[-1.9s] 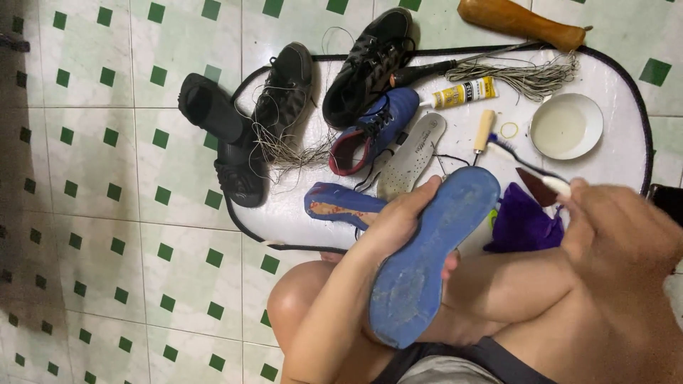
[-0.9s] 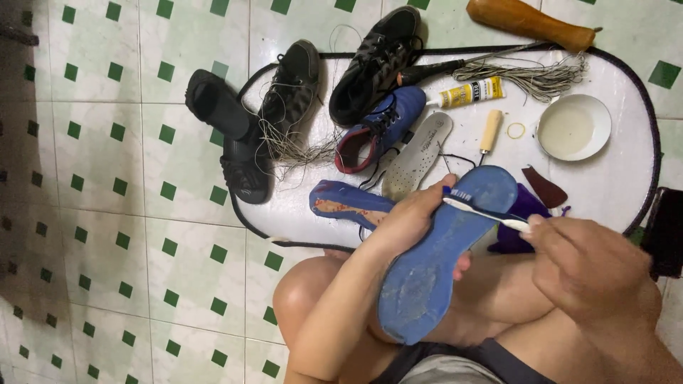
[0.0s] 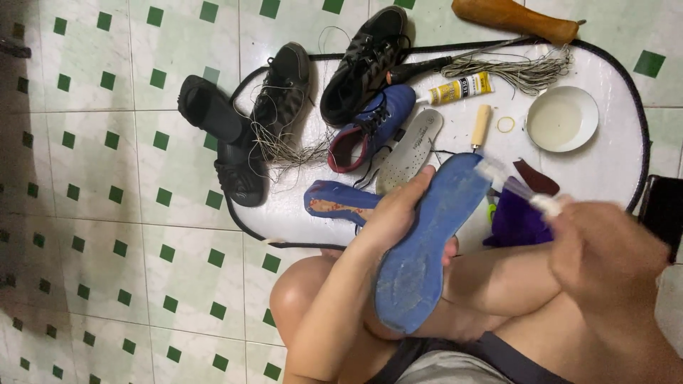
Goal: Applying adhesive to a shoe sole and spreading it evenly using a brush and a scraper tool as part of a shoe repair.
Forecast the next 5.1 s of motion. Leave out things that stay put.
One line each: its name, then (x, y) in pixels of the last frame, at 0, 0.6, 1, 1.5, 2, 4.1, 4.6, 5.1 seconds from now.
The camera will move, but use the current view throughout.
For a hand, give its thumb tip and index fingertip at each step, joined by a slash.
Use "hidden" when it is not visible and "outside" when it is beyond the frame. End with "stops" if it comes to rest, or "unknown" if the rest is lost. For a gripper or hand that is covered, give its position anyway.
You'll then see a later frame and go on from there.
detached blue shoe sole: (429, 241) (419, 247) (417, 242) (420, 248) (425, 246) (420, 233) stops
blue and white toothbrush: (536, 199) (552, 198) (533, 208) (516, 191) (515, 196) (438, 216) (434, 220) (441, 226)
left hand: (431, 164)/(450, 209) (428, 170)/(444, 209) (423, 166)/(455, 211) (431, 172)/(447, 226) (415, 171)/(459, 201) (446, 188)/(438, 188) (445, 193)/(438, 194) (455, 199)/(447, 194)
right hand: (566, 205)/(559, 211) (586, 200)/(579, 201) (572, 257)/(554, 218) (538, 183)/(563, 208) (530, 222)/(537, 209) unknown

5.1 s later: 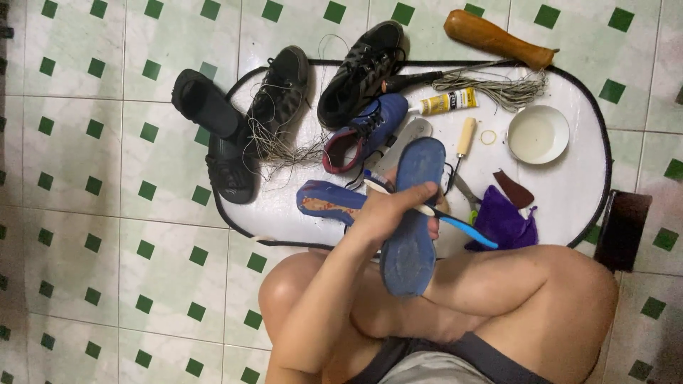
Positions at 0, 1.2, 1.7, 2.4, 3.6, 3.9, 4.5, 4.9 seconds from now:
detached blue shoe sole: (413, 219) (418, 226) (408, 223) (405, 233) (409, 231) (410, 227) (410, 229) (417, 212)
blue and white toothbrush: (431, 212) (467, 193) (498, 172) (496, 190) (501, 180) (503, 177) (485, 179) (482, 186)
left hand: (445, 186)/(437, 184) (442, 206)/(453, 174) (432, 205)/(443, 173) (432, 215)/(448, 177) (436, 210)/(453, 170) (437, 208)/(453, 169) (436, 210)/(448, 174) (438, 195)/(440, 160)
right hand: (543, 241)/(553, 140) (526, 205)/(496, 195) (530, 182)/(513, 180) (536, 200)/(515, 186) (534, 189)/(518, 194) (545, 184)/(528, 176) (520, 183)/(515, 196) (494, 215)/(496, 190)

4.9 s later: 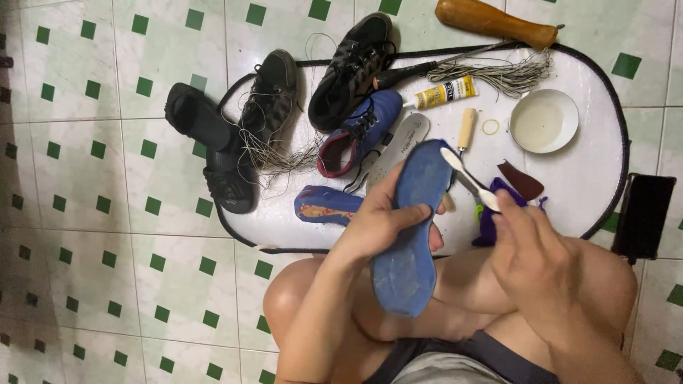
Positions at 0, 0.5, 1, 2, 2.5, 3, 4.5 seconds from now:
detached blue shoe sole: (412, 229) (406, 237) (408, 251) (396, 232) (401, 249) (405, 255) (409, 253)
blue and white toothbrush: (483, 193) (489, 192) (494, 215) (502, 185) (477, 166) stops
dark red sandpaper piece with pale blue backing: (522, 181) (522, 181) (522, 181) (522, 181) (528, 160) (486, 177) (469, 186)
left hand: (433, 211)/(435, 171) (426, 215)/(430, 182) (417, 234)/(450, 202) (416, 192)/(424, 176) (434, 219)/(438, 209) (438, 225)/(449, 200) (421, 237)/(456, 202)
right hand: (499, 224)/(499, 198) (520, 219)/(497, 201) (516, 244)/(500, 222) (509, 188)/(517, 175) (535, 169)/(527, 155) (492, 185)/(479, 172) (462, 196)/(466, 195)

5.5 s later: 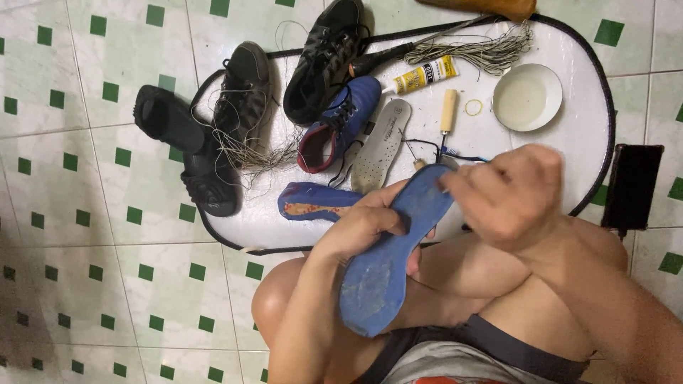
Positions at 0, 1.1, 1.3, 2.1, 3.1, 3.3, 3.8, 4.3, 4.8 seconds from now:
detached blue shoe sole: (393, 250) (397, 252) (396, 260) (397, 255) (424, 229) (420, 230) (414, 239) (412, 246) (409, 245)
dark red sandpaper piece with pale blue backing: (443, 185) hidden hidden hidden (449, 168) (459, 187) (467, 176) (475, 192) (466, 172)
left hand: (402, 236)/(440, 194) (402, 245)/(440, 191) (405, 255)/(448, 192) (412, 238)/(439, 181) (434, 217)/(442, 158) (430, 215)/(435, 152) (423, 229)/(443, 185) (421, 230)/(444, 189) (417, 229)/(441, 184)
right hand: (455, 180)/(445, 181) (427, 239)/(430, 202) (433, 184)/(447, 166) (447, 168)/(448, 173) (457, 177)/(451, 169) (464, 192)/(463, 188) (471, 170)/(471, 177) (455, 186)/(458, 193) (470, 158)/(474, 172)

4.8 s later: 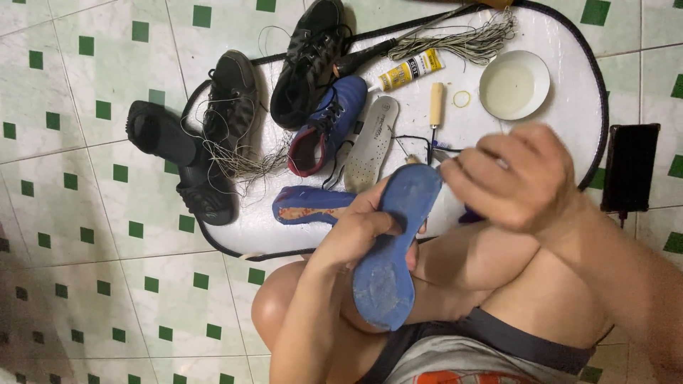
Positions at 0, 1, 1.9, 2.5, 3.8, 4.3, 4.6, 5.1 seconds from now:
detached blue shoe sole: (394, 246) (393, 240) (415, 208) (423, 214) (418, 207) (419, 214) (418, 213) (417, 219)
dark red sandpaper piece with pale blue backing: (442, 171) (437, 158) (524, 153) (436, 198) (467, 195) (460, 196) (445, 188) (466, 187)
left hand: (400, 231)/(423, 183) (393, 226)/(394, 175) (386, 221)/(432, 166) (394, 221)/(440, 169) (398, 177)/(448, 181) (404, 186)/(450, 182) (407, 187)/(454, 180) (404, 198)/(451, 183)
right hand: (446, 157)/(451, 170) (446, 157)/(443, 160) (501, 145)/(490, 141) (442, 185)/(448, 185) (447, 191)/(451, 190) (437, 189)/(448, 181) (441, 194)/(445, 191) (448, 196)/(454, 189)

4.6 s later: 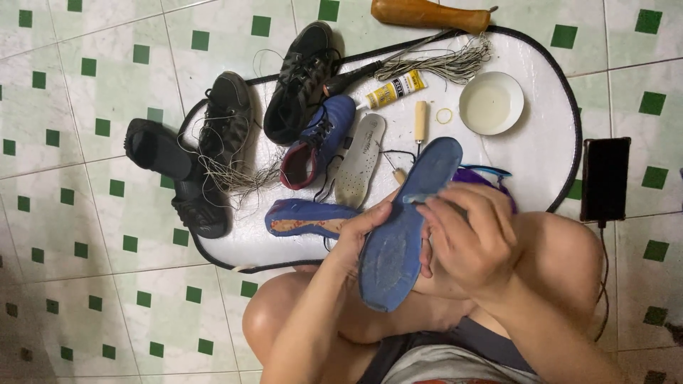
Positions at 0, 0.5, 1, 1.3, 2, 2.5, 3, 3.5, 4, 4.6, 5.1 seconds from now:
detached blue shoe sole: (406, 223) (404, 228) (402, 234) (401, 230) (408, 204) (406, 203) (403, 202) (404, 202) (406, 215) (403, 224) (401, 216)
dark red sandpaper piece with pale blue backing: (429, 198) (448, 197) (423, 205) (461, 170) (432, 214) (428, 219) (456, 214) (426, 198) (457, 170) (468, 169) (446, 191)
left hand: (394, 198)/(438, 192) (392, 208)/(435, 194) (391, 210)/(433, 189) (394, 207)/(429, 186) (435, 229)/(423, 198) (434, 224)/(421, 198) (425, 219)/(418, 203) (417, 215)/(420, 204) (403, 211)/(427, 208) (385, 198)/(428, 218) (378, 192)/(424, 207)
right hand: (425, 204)/(428, 202) (432, 206)/(437, 200) (427, 218)/(423, 206) (469, 165)/(466, 174) (431, 218)/(434, 188) (438, 199)/(434, 186) (452, 221)/(456, 215) (422, 240)/(423, 214) (467, 192)/(448, 180) (451, 180)/(444, 172) (428, 200)/(430, 183)

